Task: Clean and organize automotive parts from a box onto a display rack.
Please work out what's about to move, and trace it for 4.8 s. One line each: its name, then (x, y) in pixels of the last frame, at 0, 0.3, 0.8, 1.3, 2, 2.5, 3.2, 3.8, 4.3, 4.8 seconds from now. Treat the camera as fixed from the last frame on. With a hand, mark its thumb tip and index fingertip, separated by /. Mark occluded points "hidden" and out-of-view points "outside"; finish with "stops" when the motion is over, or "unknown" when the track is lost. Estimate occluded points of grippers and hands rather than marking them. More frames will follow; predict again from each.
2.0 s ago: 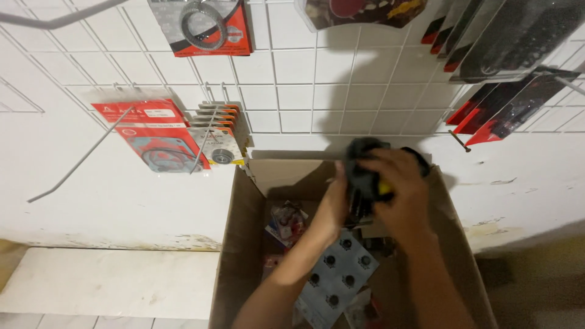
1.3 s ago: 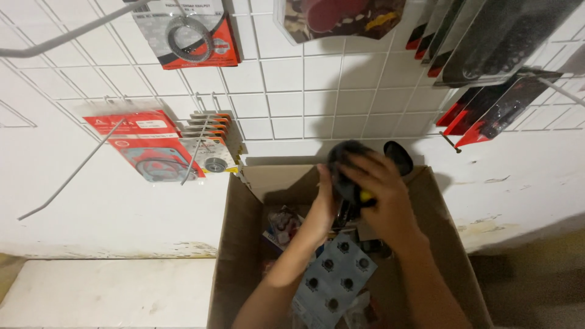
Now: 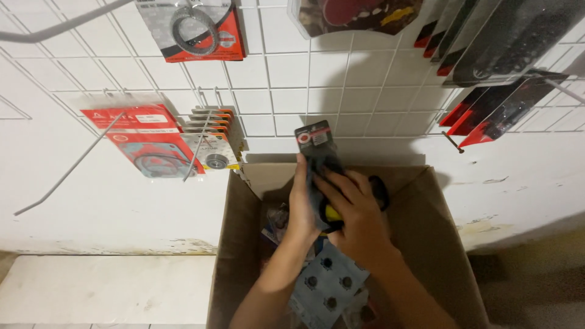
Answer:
dark gray cleaning cloth: (333, 190) (356, 182) (344, 185) (369, 177) (337, 201) (333, 212) (361, 170) (352, 182) (347, 183) (361, 178)
black blister pack with red logo: (319, 160) (351, 173) (344, 167) (344, 177) (300, 160) (289, 161) (342, 177) (345, 168) (347, 161) (346, 178)
left hand: (297, 156)/(315, 153) (337, 167)/(354, 159) (324, 163)/(326, 152) (328, 149)/(329, 151) (264, 157)/(312, 148) (257, 155)/(296, 144) (320, 156)/(327, 154) (331, 143)/(339, 147) (326, 157)/(331, 159) (325, 156)/(327, 159)
right hand: (330, 215)/(314, 177) (348, 192)/(358, 155) (335, 194)/(341, 161) (369, 183)/(367, 159) (335, 238)/(324, 224) (321, 219)/(320, 205) (356, 177)/(384, 145) (353, 194)/(356, 151) (327, 198)/(331, 164) (351, 178)/(369, 149)

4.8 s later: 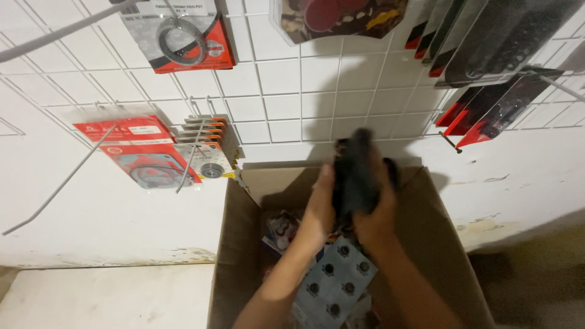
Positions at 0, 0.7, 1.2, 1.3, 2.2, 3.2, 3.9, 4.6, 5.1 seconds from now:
dark gray cleaning cloth: (357, 178) (390, 172) (393, 171) (386, 174) (382, 176) (375, 185) (319, 255) stops
black blister pack with red logo: (342, 178) (357, 190) (356, 197) (352, 182) (322, 162) (350, 151) (342, 149) (436, 122) (569, 63)
left hand: (321, 157)/(323, 160) (354, 179)/(357, 197) (350, 181)/(350, 204) (339, 171)/(349, 186) (270, 144)/(281, 140) (329, 172)/(328, 162) (331, 161)/(325, 134) (577, 155)/(560, 70) outside
right hand: (347, 178)/(365, 149) (361, 188)/(375, 163) (372, 186)/(384, 165) (367, 187)/(380, 166) (384, 177)/(392, 162) (356, 204)/(362, 194) (325, 235)/(319, 214) (482, 190)/(498, 134) outside

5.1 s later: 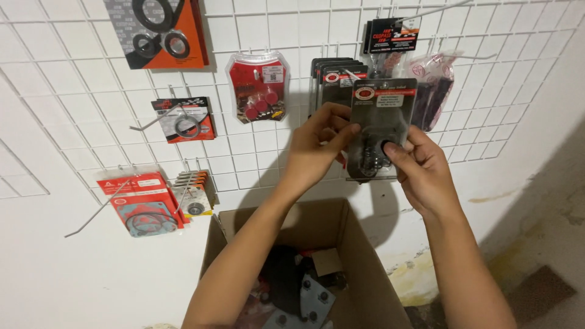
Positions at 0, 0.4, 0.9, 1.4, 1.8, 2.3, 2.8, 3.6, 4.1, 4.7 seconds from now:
dark gray cleaning cloth: (283, 277) (283, 277) (283, 277) (283, 277) (276, 302) (311, 279) (306, 231) (302, 192) (291, 200) (311, 190)
black blister pack with red logo: (379, 130) (367, 130) (352, 112) (376, 121) stops
red roller blister pack: hidden hidden hidden hidden hidden (267, 289) (287, 238) (289, 208) (288, 205) (286, 202)
left hand: (357, 126)/(353, 119) (346, 127)/(341, 119) (331, 127)/(323, 102) (285, 195)/(288, 190) (260, 280)/(259, 285) (263, 282)/(260, 278) (301, 245)/(289, 230) (275, 187)/(286, 191) (270, 195)/(282, 196) (275, 176)/(286, 192)
right hand: (381, 144)/(384, 121) (372, 145)/(388, 117) (353, 124)/(376, 104) (287, 217)/(286, 206) (295, 309)/(270, 285) (302, 278)/(318, 267) (306, 237)/(311, 219) (313, 208)/(302, 189) (304, 217)/(291, 207) (320, 209)/(308, 194)

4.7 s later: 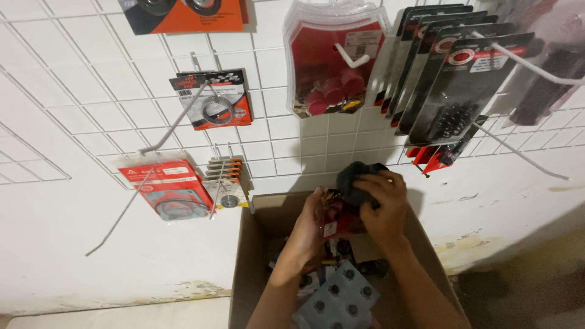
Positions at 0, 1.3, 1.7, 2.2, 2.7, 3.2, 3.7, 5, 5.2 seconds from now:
dark gray cleaning cloth: (358, 183) (352, 193) (329, 217) (332, 215) (359, 195) (353, 196) (335, 212) (362, 200) (337, 224)
red roller blister pack: (336, 216) (339, 223) (321, 197) (321, 200) (330, 205) (341, 218) (335, 208) (344, 216) (340, 214)
left hand: (320, 175)/(326, 182) (333, 179)/(331, 180) (288, 179)/(321, 185) (292, 175)/(321, 183) (305, 177)/(327, 186) (331, 188)/(320, 186) (309, 188)/(320, 188) (344, 198)/(335, 188) (324, 197)/(323, 180)
right hand: (366, 202)/(352, 186) (361, 212)/(348, 199) (335, 236)/(319, 228) (344, 233)/(329, 225) (368, 206)/(357, 192) (363, 217)/(349, 202) (344, 233)/(327, 223) (353, 195)/(352, 186) (352, 211)/(361, 207)

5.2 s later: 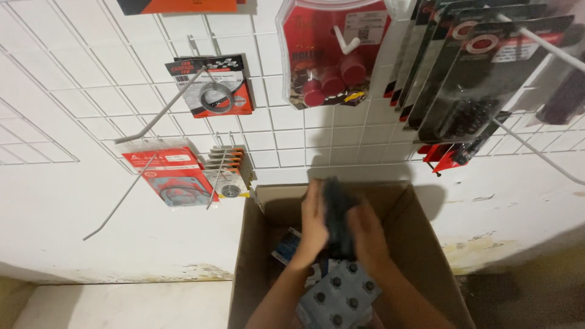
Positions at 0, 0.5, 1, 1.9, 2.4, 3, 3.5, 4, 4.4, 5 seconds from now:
dark gray cleaning cloth: (337, 219) (300, 230) (349, 226) (348, 203) (320, 216) (354, 190) (318, 217) (333, 201) (342, 201) (309, 222)
red roller blister pack: (341, 209) (332, 203) (309, 200) (331, 222) (338, 205) (332, 217) (332, 198) (305, 202) (304, 204) (315, 198)
left hand: (326, 190)/(327, 173) (338, 208)/(328, 186) (332, 200)/(327, 179) (338, 200)/(343, 180) (338, 212)/(332, 187) (323, 193)/(334, 181) (332, 210)/(326, 182) (324, 207)/(320, 185) (298, 229)/(297, 211) (288, 228)/(290, 215)
right hand: (353, 206)/(365, 203) (310, 237)/(305, 220) (353, 234)/(350, 202) (340, 210)/(347, 187) (316, 232)/(314, 210) (347, 193)/(353, 180) (316, 231)/(313, 219) (327, 211)/(326, 202) (329, 206)/(338, 198) (305, 236)/(306, 220)

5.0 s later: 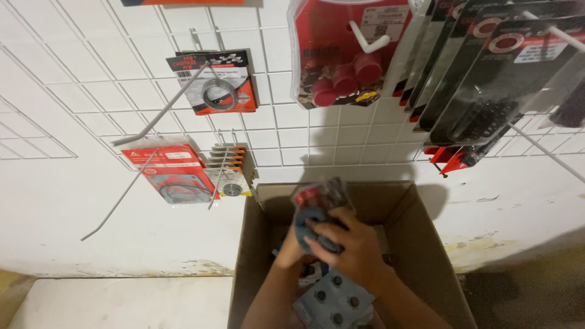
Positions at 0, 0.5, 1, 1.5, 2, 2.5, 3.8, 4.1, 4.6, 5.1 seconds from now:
dark gray cleaning cloth: (315, 228) (326, 222) (353, 214) (358, 209) (364, 206) (336, 225) (371, 205) (360, 209) (364, 207) (328, 239)
red roller blister pack: (320, 201) (308, 201) (313, 211) (325, 220) (329, 222) (347, 207) (334, 223) (332, 222) (330, 223) (331, 210)
left hand: (292, 231)/(293, 218) (291, 226)/(294, 218) (315, 195)/(319, 192) (326, 183)/(331, 187) (327, 194)/(332, 208) (342, 196)/(344, 195) (336, 202)/(343, 193) (346, 220)/(348, 214) (345, 211)/(342, 187) (332, 207)/(323, 183)
right hand: (312, 243)/(313, 227) (326, 236)/(327, 217) (343, 212)/(351, 205) (354, 210)/(354, 200) (357, 205)/(359, 194) (330, 237)/(329, 218) (362, 202)/(366, 193) (349, 211)/(353, 200) (352, 209)/(360, 199) (320, 254)/(317, 233)

